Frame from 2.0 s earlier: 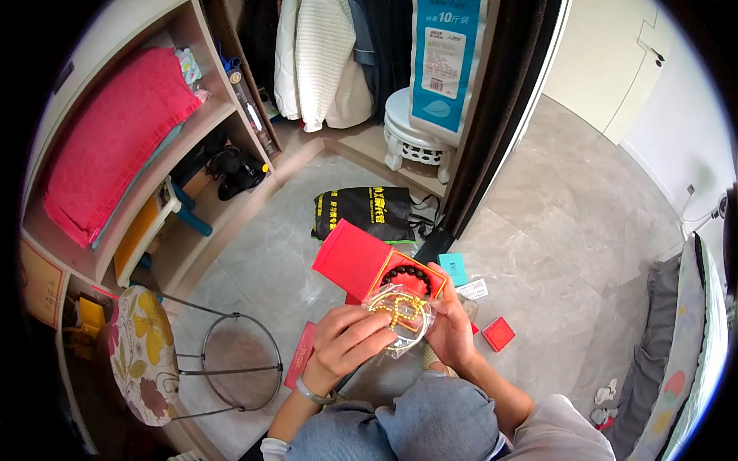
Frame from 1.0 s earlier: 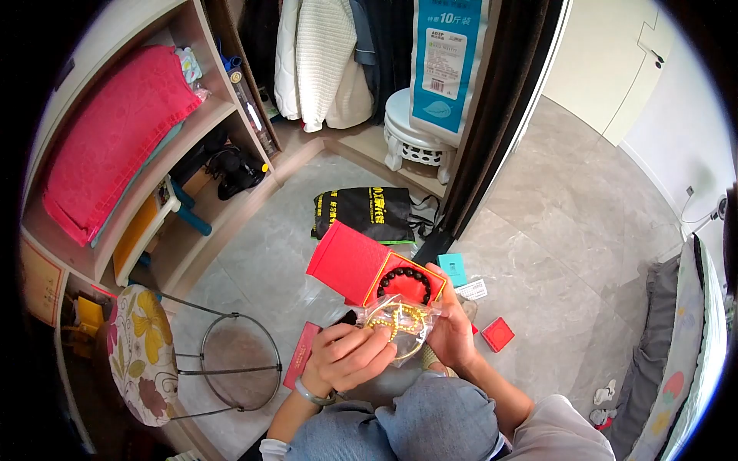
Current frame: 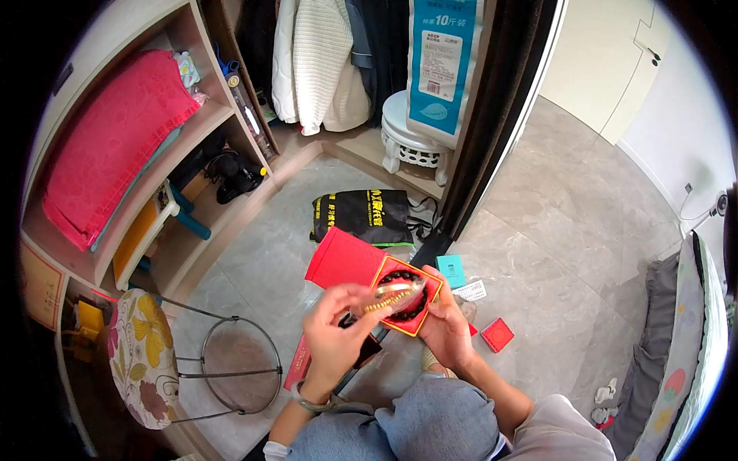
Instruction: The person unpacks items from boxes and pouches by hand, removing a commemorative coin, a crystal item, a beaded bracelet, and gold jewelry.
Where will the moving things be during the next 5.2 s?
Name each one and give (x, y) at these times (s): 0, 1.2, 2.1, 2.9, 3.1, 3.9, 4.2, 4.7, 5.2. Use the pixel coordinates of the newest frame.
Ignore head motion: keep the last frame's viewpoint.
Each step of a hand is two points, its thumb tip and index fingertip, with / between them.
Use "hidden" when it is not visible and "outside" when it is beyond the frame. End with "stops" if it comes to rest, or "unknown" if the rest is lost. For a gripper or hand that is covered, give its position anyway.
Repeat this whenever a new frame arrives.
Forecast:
square red jewelry box: (394, 288) (407, 298) (412, 300) (398, 297) (408, 293) (387, 292) (349, 299) (311, 303) (311, 305)
clear plastic bag of bracelets: (390, 300) (416, 302) (416, 302) (408, 301) hidden hidden hidden hidden hidden
left hand: (383, 318)/(370, 290) (413, 319)/(409, 291) (406, 324)/(405, 304) (376, 301)/(368, 277) (427, 336)/(419, 287) (404, 323)/(363, 279) (368, 319)/(332, 290) (328, 320)/(297, 301) (307, 365)/(288, 356)
right hand: (435, 306)/(423, 268) (424, 298)/(431, 279) (433, 291)/(430, 282) (421, 294)/(417, 284) (449, 283)/(421, 274) (408, 296)/(409, 276) (377, 312)/(375, 299) (371, 337)/(365, 335) (378, 344)/(372, 346)

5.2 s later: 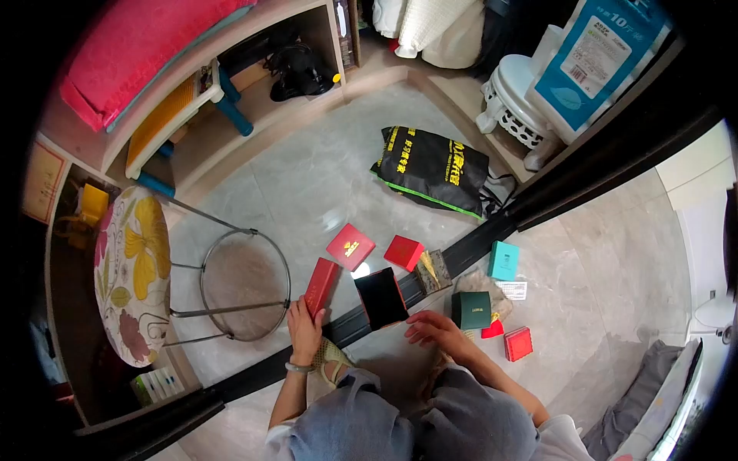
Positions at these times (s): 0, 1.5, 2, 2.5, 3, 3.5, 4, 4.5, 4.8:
long red jewelry box: (318, 290) (433, 306) (423, 314) (419, 312) (416, 301) (408, 301) (407, 310) (401, 326) (401, 326)
small red pouch: hidden hidden hidden (436, 282) (436, 282) (436, 282) (438, 293) (444, 290) (456, 287)
left hand: (323, 313)/(304, 296) (433, 258)/(427, 238) (423, 265)/(417, 257) (428, 261)/(420, 254) (416, 252)/(417, 230) (408, 293)/(405, 282) (401, 293)/(400, 288) (402, 292)/(401, 288) (410, 280)/(407, 282)
right hand: (419, 324)/(409, 322) (455, 290)/(432, 281) (455, 267)/(452, 257) (453, 271)/(453, 256) (447, 283)/(434, 271) (417, 292)/(414, 280) (417, 299)/(428, 287) (433, 298)/(450, 281) (413, 298)/(428, 271)

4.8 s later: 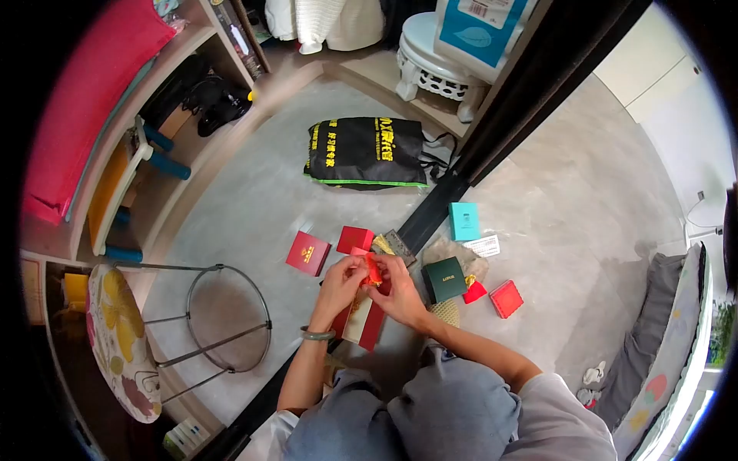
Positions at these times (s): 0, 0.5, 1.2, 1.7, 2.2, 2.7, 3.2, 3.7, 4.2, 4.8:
small red pouch: (371, 272) (327, 270) (318, 297) (330, 324) (340, 320) (323, 306) (320, 302) (332, 307) (332, 313) (333, 325)
left hand: (364, 270)/(362, 272) (357, 261)/(363, 248) (369, 274)/(373, 261) (364, 277)/(371, 265) (386, 296)/(379, 280) (374, 285)/(371, 278) (359, 271)/(353, 267) (371, 280)/(365, 270) (376, 280)/(368, 270) (367, 270)/(370, 253)
right hand: (370, 287)/(376, 256) (368, 276)/(370, 239) (383, 276)/(384, 265) (395, 279)/(391, 277) (400, 267)/(393, 271) (390, 276)/(389, 268) (393, 278)/(397, 269) (395, 271)/(401, 267) (385, 272)/(392, 263) (386, 262)/(395, 257)

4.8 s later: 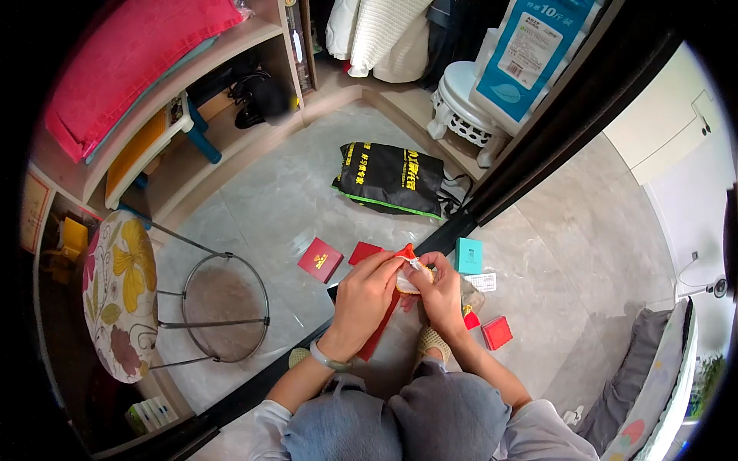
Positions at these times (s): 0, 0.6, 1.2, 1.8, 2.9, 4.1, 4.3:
small red pouch: (412, 272) (417, 280) (416, 274) (417, 282) (429, 295) stops
gold ring: hidden hidden hidden hidden (406, 273) (386, 280) (402, 283)
left hand: (393, 271)/(399, 257) (399, 287)/(409, 272) (400, 276)/(404, 263) (410, 280)/(413, 269) (400, 273)/(407, 263) (355, 246)/(406, 238) (361, 247)/(406, 238)
right hand: (409, 269)/(416, 267) (442, 248)/(415, 253) (429, 253)/(405, 238) (435, 256)/(411, 238) (418, 268)/(414, 267) (410, 283)/(415, 269) (407, 286)/(409, 276)

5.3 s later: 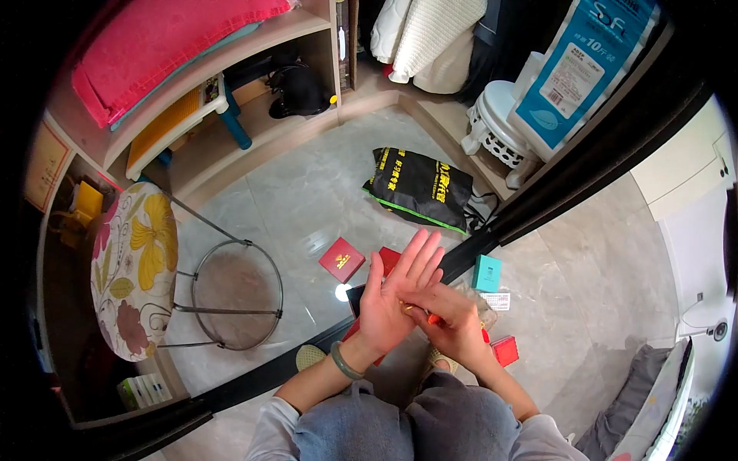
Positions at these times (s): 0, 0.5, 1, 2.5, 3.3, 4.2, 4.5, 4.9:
small red pouch: (434, 318) (433, 312) (458, 316) (533, 415) (510, 364) (479, 341) (513, 338) (524, 353)
gold ring: (407, 308) (409, 306) (457, 285) (545, 360) (503, 326) (447, 325) (501, 301) (508, 319)
small gold ornament: hidden hidden (441, 289) (527, 347) (425, 312) (440, 332) (484, 302) (487, 316)
left hand: (372, 251)/(426, 231) (378, 252)/(427, 238) (437, 296)/(440, 286) (513, 352)/(520, 334) (417, 244)/(466, 247) (417, 250)/(488, 241) (464, 291)/(476, 293) (483, 322)/(482, 313)
right hand: (415, 312)/(410, 293) (417, 310)/(414, 295) (453, 285)/(453, 279) (553, 351)/(516, 366) (507, 324)/(494, 311) (457, 329)/(454, 310) (501, 303)/(497, 295) (500, 322)/(498, 306)

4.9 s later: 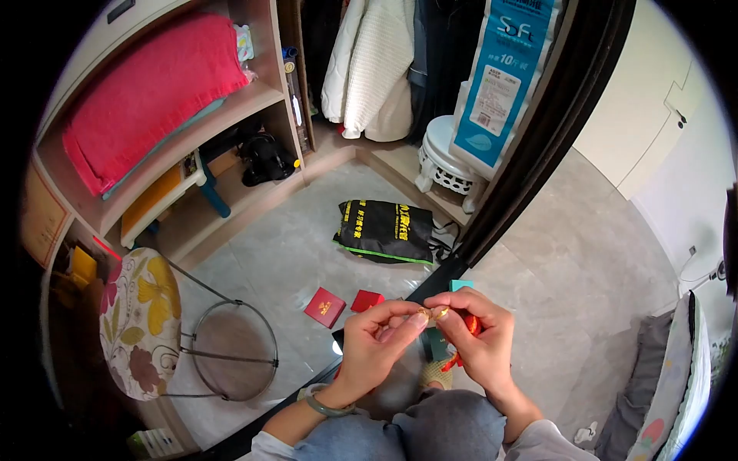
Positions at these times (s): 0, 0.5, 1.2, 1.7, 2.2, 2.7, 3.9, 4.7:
small red pouch: (465, 338) (467, 346) (479, 398) (489, 410) stops
gold ring: (442, 312) (441, 339) (466, 345) (475, 358) (474, 359) (477, 364) (477, 363) (476, 356)
small gold ornament: (424, 313) (425, 327) (447, 336) (455, 348) (453, 349) (455, 353) stops
left hand: (422, 319)/(423, 314) (421, 332)/(425, 330) (436, 339)/(432, 327) (445, 353)/(444, 341) stops
right hand: (436, 316)/(430, 303) (434, 332)/(429, 317) (463, 343)/(445, 332) (473, 356)/(451, 345) (473, 355)/(450, 345) (473, 362)/(452, 349) (475, 360)/(449, 348) (470, 349)/(446, 353)

